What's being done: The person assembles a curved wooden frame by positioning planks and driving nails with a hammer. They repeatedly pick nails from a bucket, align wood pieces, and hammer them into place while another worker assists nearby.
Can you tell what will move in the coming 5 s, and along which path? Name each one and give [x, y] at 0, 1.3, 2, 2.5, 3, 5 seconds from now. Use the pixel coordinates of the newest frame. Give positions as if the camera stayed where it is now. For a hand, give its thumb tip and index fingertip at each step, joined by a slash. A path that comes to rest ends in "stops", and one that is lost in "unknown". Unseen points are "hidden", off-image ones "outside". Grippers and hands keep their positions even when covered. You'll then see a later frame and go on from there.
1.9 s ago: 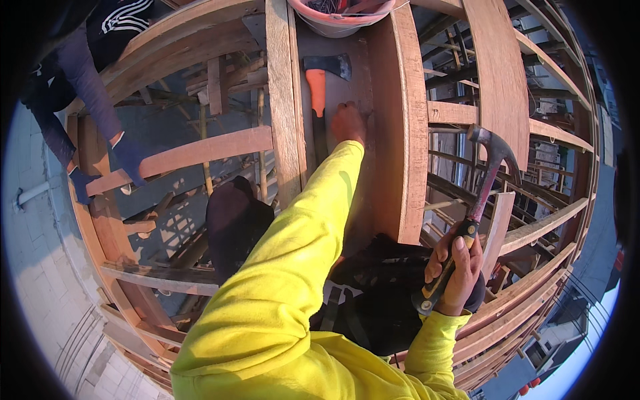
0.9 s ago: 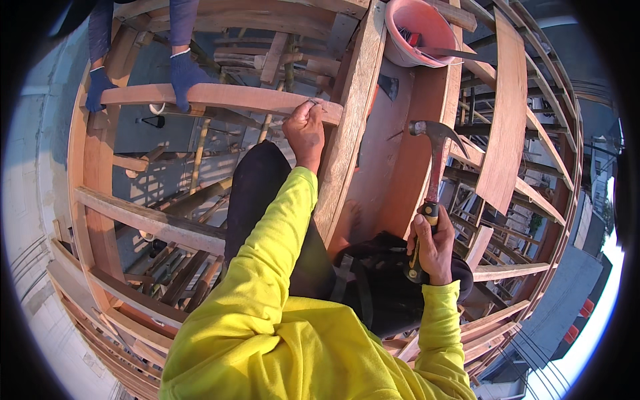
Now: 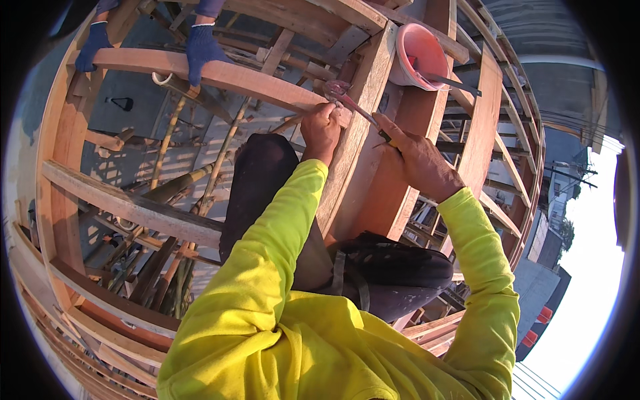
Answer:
claw hammer with red shaft and black-yellow grip: [378, 127] [390, 98] [393, 61] [378, 124] [392, 125] [349, 234]
left hand: [334, 108]/[334, 102] [272, 92]/[257, 103] [268, 81]/[255, 86] [272, 78]/[259, 83] [277, 83]/[265, 86] [367, 216]/[361, 227]
right hand: [385, 146]/[378, 109] [380, 136]/[377, 93] [372, 120]/[380, 72] [392, 141]/[400, 123] [400, 149]/[403, 128] [339, 257]/[340, 245]

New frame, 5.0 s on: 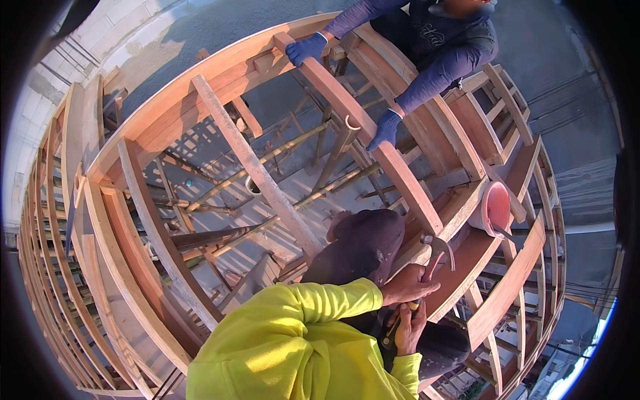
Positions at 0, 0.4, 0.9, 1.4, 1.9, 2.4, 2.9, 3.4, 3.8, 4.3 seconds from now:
claw hammer with red shaft and black-yellow grip: [419, 290] [408, 293] [425, 261] [369, 217] [268, 130] [329, 91] [320, 90] [325, 90] [337, 94] [311, 107]
hatchet with orange and black handle: hidden hidden [473, 252] [434, 235] [478, 276] [384, 80] [294, 42] [302, 44] [367, 14] [483, 248]
left hand: [436, 282]/[427, 290] [426, 277]/[420, 287] [439, 240]/[430, 251] [374, 179]/[369, 197] [279, 108]/[279, 108] [342, 86]/[342, 77] [336, 78]/[340, 74] [355, 82]/[352, 77] [354, 89]/[354, 89] [313, 91]/[317, 87]
right hand: [405, 303]/[407, 297] [387, 311]/[394, 300] [504, 302]/[503, 293] [412, 245]/[419, 245] [449, 313]/[453, 310] [384, 116]/[388, 110] [296, 54]/[301, 53] [303, 53]/[308, 57] [360, 41]/[360, 33] [466, 271]/[468, 271]

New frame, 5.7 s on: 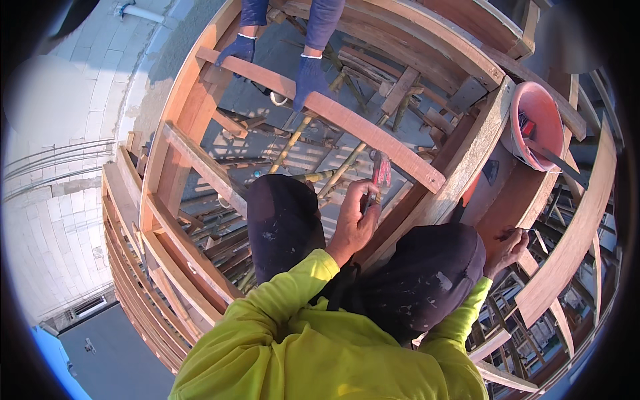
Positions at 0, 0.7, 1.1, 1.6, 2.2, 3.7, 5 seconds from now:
claw hammer with red shaft and black-yellow grip: [372, 200] [316, 170] [339, 153] [327, 119] [286, 150] [270, 110] [273, 107]
steel nail: [524, 230] [312, 164] [287, 124] [302, 106] [303, 105] [309, 102] hidden
left hand: [374, 208]/[376, 192] [311, 167]/[320, 163] [285, 123]/[286, 122] [302, 106]/[300, 105] [303, 106]/[302, 104] [307, 98]/[304, 98] [343, 99]/[329, 96]
right hand: [521, 230]/[514, 228] [332, 209]/[345, 185] [337, 183]/[340, 168] [337, 150]/[330, 132] [291, 154]/[279, 141] [278, 94]/[260, 115] [283, 92]/[261, 113]

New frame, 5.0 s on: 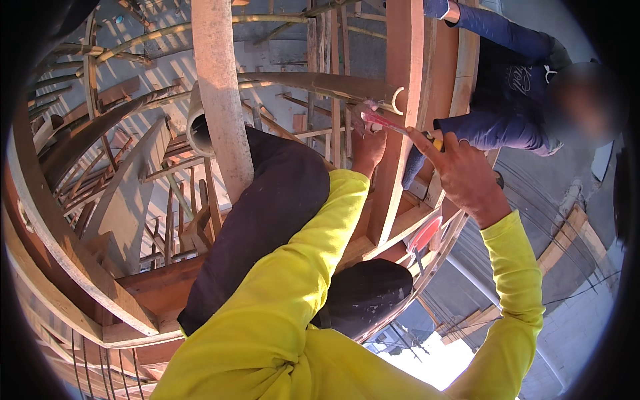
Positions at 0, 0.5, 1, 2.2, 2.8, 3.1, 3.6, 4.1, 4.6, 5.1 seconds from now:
claw hammer with red shaft and black-yellow grip: [422, 137] [378, 172] [425, 134] [402, 151] [390, 189] [405, 257] [377, 263] [386, 210] stops
left hand: [386, 129]/[371, 100] [385, 130]/[370, 97] [387, 139]/[375, 106] [376, 135]/[369, 97] [373, 128]/[362, 95] [366, 136]/[362, 122] [400, 239]/[386, 252] [401, 198]/[391, 202] [396, 204]/[390, 210] [404, 209]/[392, 208]
right hand: [444, 152]/[410, 120] [413, 178]/[375, 168] [443, 159]/[419, 127] [424, 163]/[394, 149] [413, 213]/[410, 176] [393, 280]/[410, 260] [397, 321]/[411, 312] [421, 226]/[422, 220] [410, 208]/[407, 206] [425, 243]/[423, 238]

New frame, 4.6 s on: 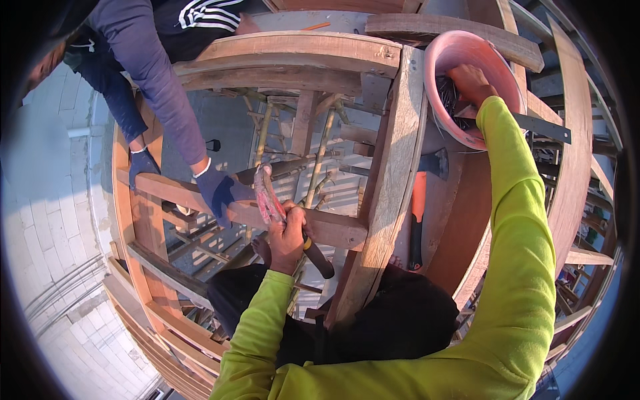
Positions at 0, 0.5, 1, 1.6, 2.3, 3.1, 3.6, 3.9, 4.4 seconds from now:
claw hammer with red shaft and black-yellow grip: [292, 228] [305, 219] [234, 303] [206, 254] [121, 215] [143, 200] [136, 196] [130, 190] [133, 186]
left hand: [297, 207]/[301, 221] [308, 197]/[311, 207] [174, 287]/[190, 270] [192, 282]/[192, 288] [164, 278]/[158, 278] [114, 175]/[114, 173] [115, 169]/[114, 167] [118, 170]/[117, 166] [119, 169]/[119, 165]
right hand: [456, 80]/[452, 81] [504, 102]/[500, 96] [284, 353]/[281, 349] [236, 313]/[230, 302] [144, 255]/[137, 250] [152, 226]/[147, 203] [138, 209]/[136, 198] [135, 201]/[133, 191] [135, 201]/[136, 193]

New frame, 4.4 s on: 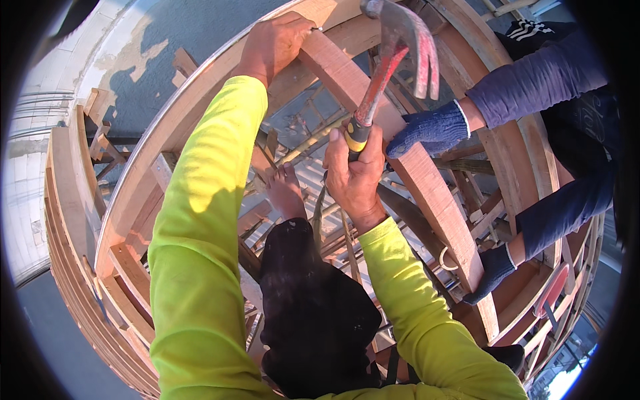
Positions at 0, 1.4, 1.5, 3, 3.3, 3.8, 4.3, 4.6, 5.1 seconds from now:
claw hammer with red shaft and black-yellow grip: [365, 115] [366, 146] [370, 161] [317, 95] [315, 93] [395, 133] [314, 90] [314, 89] [348, 171]
left hand: [304, 31]/[312, 26] [182, 156]/[161, 129] [183, 156]/[162, 129] [178, 153]/[160, 127] [178, 153]/[160, 127] [180, 150]/[163, 124] [176, 151]/[162, 126] [177, 149]/[164, 124] [173, 143]/[160, 118]
right hand: [330, 134]/[348, 126] [306, 136]/[310, 139] [305, 135]/[309, 138] [304, 106]/[299, 118] [312, 94]/[303, 111] [344, 116]/[328, 112] [302, 92]/[301, 104] [306, 92]/[307, 105] [340, 195]/[337, 206]

